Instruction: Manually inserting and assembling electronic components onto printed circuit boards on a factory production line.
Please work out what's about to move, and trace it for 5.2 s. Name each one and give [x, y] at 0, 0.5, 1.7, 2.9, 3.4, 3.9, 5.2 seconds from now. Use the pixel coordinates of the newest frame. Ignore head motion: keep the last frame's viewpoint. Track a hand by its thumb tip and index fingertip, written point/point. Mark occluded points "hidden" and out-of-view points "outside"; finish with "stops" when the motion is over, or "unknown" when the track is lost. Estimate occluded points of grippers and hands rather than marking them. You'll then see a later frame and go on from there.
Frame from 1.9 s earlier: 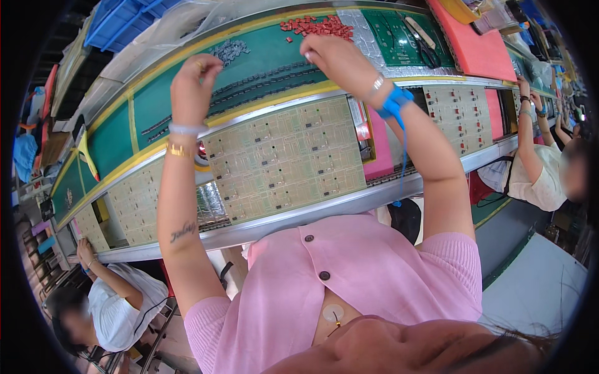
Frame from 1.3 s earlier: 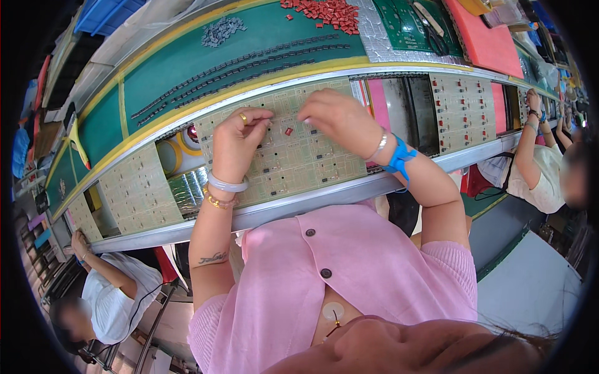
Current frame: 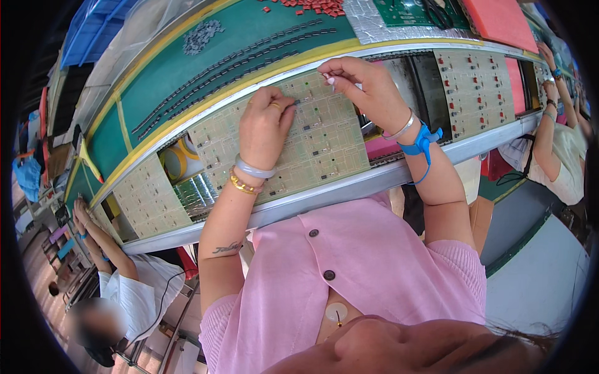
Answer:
red capacitor: [327, 76] [309, 90] [290, 94] stops
red capacitor: hidden hidden hidden hidden [301, 81] [304, 116] [300, 118]
small gray component: hidden [202, 50] [268, 135] [311, 122] hidden hidden hidden
small gray component: hidden hidden hidden hidden hidden [206, 53] [309, 155]
left hand: [292, 112]/[289, 102] [201, 52]/[199, 48] [266, 139]/[268, 132] [307, 132]/[306, 128] [199, 84]/[195, 81] [206, 57]/[201, 53] [308, 162]/[307, 156]
right hand: [333, 82]/[324, 70] [318, 93]/[311, 84] [285, 35]/[285, 29] [278, 28]/[278, 20] [310, 84]/[301, 75] [314, 116]/[307, 107] [302, 8]/[302, 7]

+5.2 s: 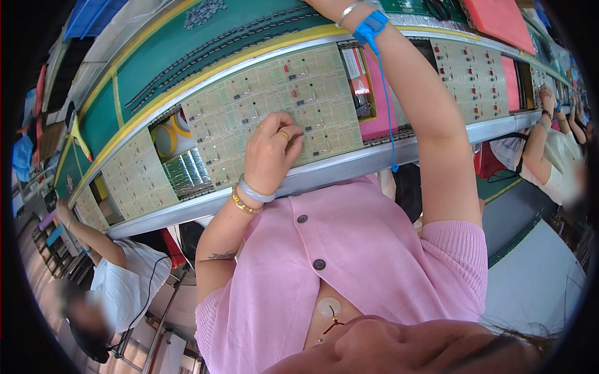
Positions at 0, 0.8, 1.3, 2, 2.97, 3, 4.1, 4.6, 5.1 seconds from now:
red capacitor: hidden [304, 49] [305, 117] stops
small gray component: hidden hidden [196, 24] [248, 60] [309, 157] [310, 158] hidden hidden hidden
small gray component: hidden hidden hidden hidden hidden hidden [191, 25] [228, 90] [265, 155]
left hand: [300, 141]/[299, 134] [246, 86]/[242, 83] [197, 26]/[193, 22] [245, 69]/[246, 61] [305, 162]/[307, 155] [305, 162]/[307, 155] [192, 28]/[186, 25] [222, 92]/[227, 85] [261, 158]/[266, 151]
right hand: outside [310, 53]/[305, 44] [317, 120]/[312, 112] [315, 122]/[306, 113] [332, 5]/outside [331, 5]/outside [330, 141]/[323, 131] [326, 149]/[321, 142] [340, 86]/[333, 76]

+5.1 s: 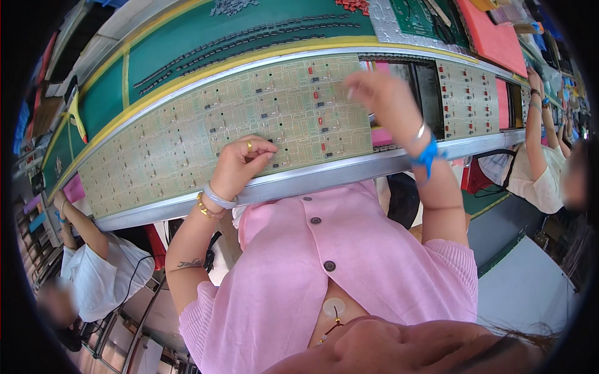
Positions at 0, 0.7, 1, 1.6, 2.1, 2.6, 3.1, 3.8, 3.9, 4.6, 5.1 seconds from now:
red capacitor: hidden hidden [341, 29] [301, 145] [284, 157] [285, 159] [297, 152] stops
red capacitor: hidden hidden hidden hidden hidden hidden hidden [359, 9] [355, 20] [296, 127] [292, 127]
small gray component: [275, 152] [272, 166] [275, 167] [279, 167] hidden hidden hidden hidden hidden hidden hidden
small gray component: hidden hidden hidden hidden hidden hidden hidden hidden [235, 12] [274, 132] [284, 149]
left hand: [271, 155]/[276, 149] [270, 171]/[271, 164] [271, 173]/[271, 166] [275, 171]/[275, 165] [259, 179]/[253, 160] [270, 181]/[261, 157] [269, 183]/[259, 160] [230, 20]/[226, 17] [232, 14]/[227, 13] [268, 135]/[272, 127] [278, 156]/[282, 149]
right hand: [356, 93]/[351, 83] [368, 7]/[370, 6] [350, 34]/[350, 27] [308, 149]/[299, 139] [290, 158]/[285, 151] [291, 159]/[286, 152] [303, 132]/[293, 120] [363, 16]/[364, 10] [358, 29]/[359, 22] [306, 131]/[301, 123] [309, 118]/[301, 108]

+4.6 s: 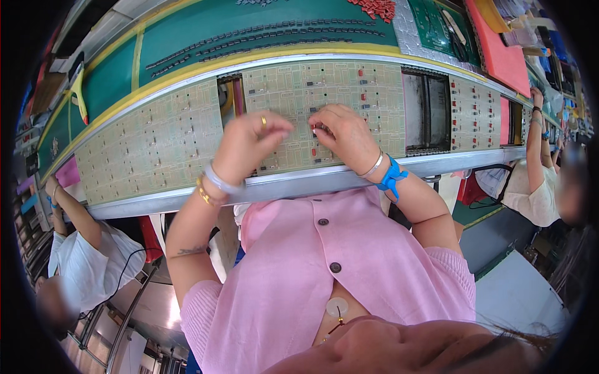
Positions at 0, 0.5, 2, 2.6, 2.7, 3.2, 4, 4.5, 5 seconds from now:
red capacitor: hidden hidden [333, 97] [309, 101] stops
red capacitor: hidden hidden hidden hidden hidden hidden hidden [369, 16] [316, 81]
small gray component: [290, 130] [297, 148] hidden hidden hidden hidden hidden hidden hidden
small gray component: hidden hidden hidden hidden hidden [257, 10] [299, 112] [303, 111] hidden
left hand: [284, 132]/[289, 125] [291, 154]/[296, 148] [260, 9]/[259, 5] [265, 6]/[264, 1] [259, 9]/[257, 5] [252, 12]/[247, 7] [296, 118]/[296, 111] [302, 117]/[301, 109] [240, 6]/[234, 3]
right hand: [320, 132]/[317, 123] [325, 119]/[318, 109] [336, 102]/[331, 90] [314, 104]/[312, 97] [314, 104]/[312, 96] [329, 79]/[327, 68] [380, 12]/[379, 15] [369, 23]/[371, 19] [319, 87]/[315, 77]

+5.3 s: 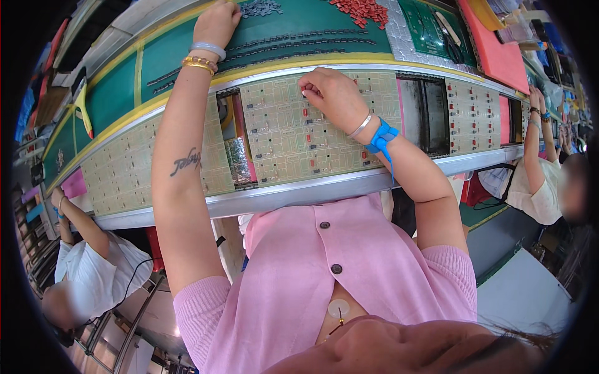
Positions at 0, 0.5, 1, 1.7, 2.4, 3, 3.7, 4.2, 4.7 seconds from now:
red capacitor: [304, 89] [302, 89] [328, 84] stops
red capacitor: hidden hidden hidden [369, 20] [278, 104] [250, 97] [245, 94] [272, 92] [272, 92]
small gray component: hidden [251, 17] [280, 103] [296, 99] hidden hidden hidden hidden hidden
small gray component: hidden hidden hidden hidden [235, 18] [236, 103] [248, 121] [264, 110] [271, 103]
left hand: [239, 14]/[233, 13] [247, 22]/[247, 18] [276, 107]/[279, 99] [293, 103]/[293, 96] [236, 20]/[226, 19] [234, 108]/[234, 101] [244, 130]/[250, 125] [261, 118]/[263, 112] [268, 110]/[269, 103]
right hand: [308, 93]/[306, 86] [307, 90]/[304, 85] [360, 22]/[364, 21] [371, 17]/[364, 11] [284, 108]/[278, 99] [258, 100]/[254, 94] [259, 95]/[254, 89] [367, 19]/[365, 14] [366, 23]/[370, 21]

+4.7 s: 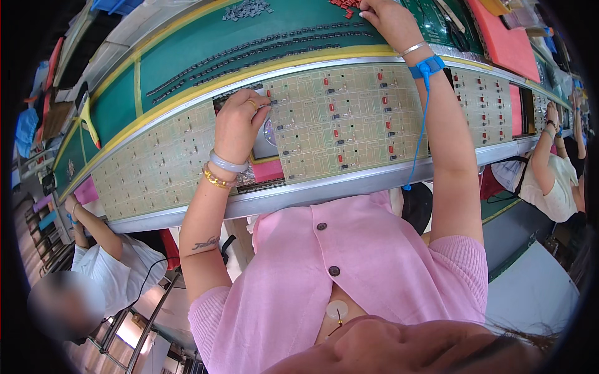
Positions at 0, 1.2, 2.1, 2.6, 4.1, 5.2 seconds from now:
red capacitor: [361, 10] [280, 119] [272, 119] stops
small gray component: hidden [236, 13] [255, 48] [274, 131] hidden hidden
left hand: [268, 110]/[268, 103] [236, 16]/[231, 12] [251, 57]/[252, 49] [272, 138]/[271, 130] [227, 21]/[222, 21] [250, 130]/[251, 120]
right hand: [363, 14]/[368, 12] [291, 121]/[285, 113] [297, 101]/[293, 91] [353, 15]/[353, 12] [295, 145]/[291, 139] [295, 145]/[290, 137]

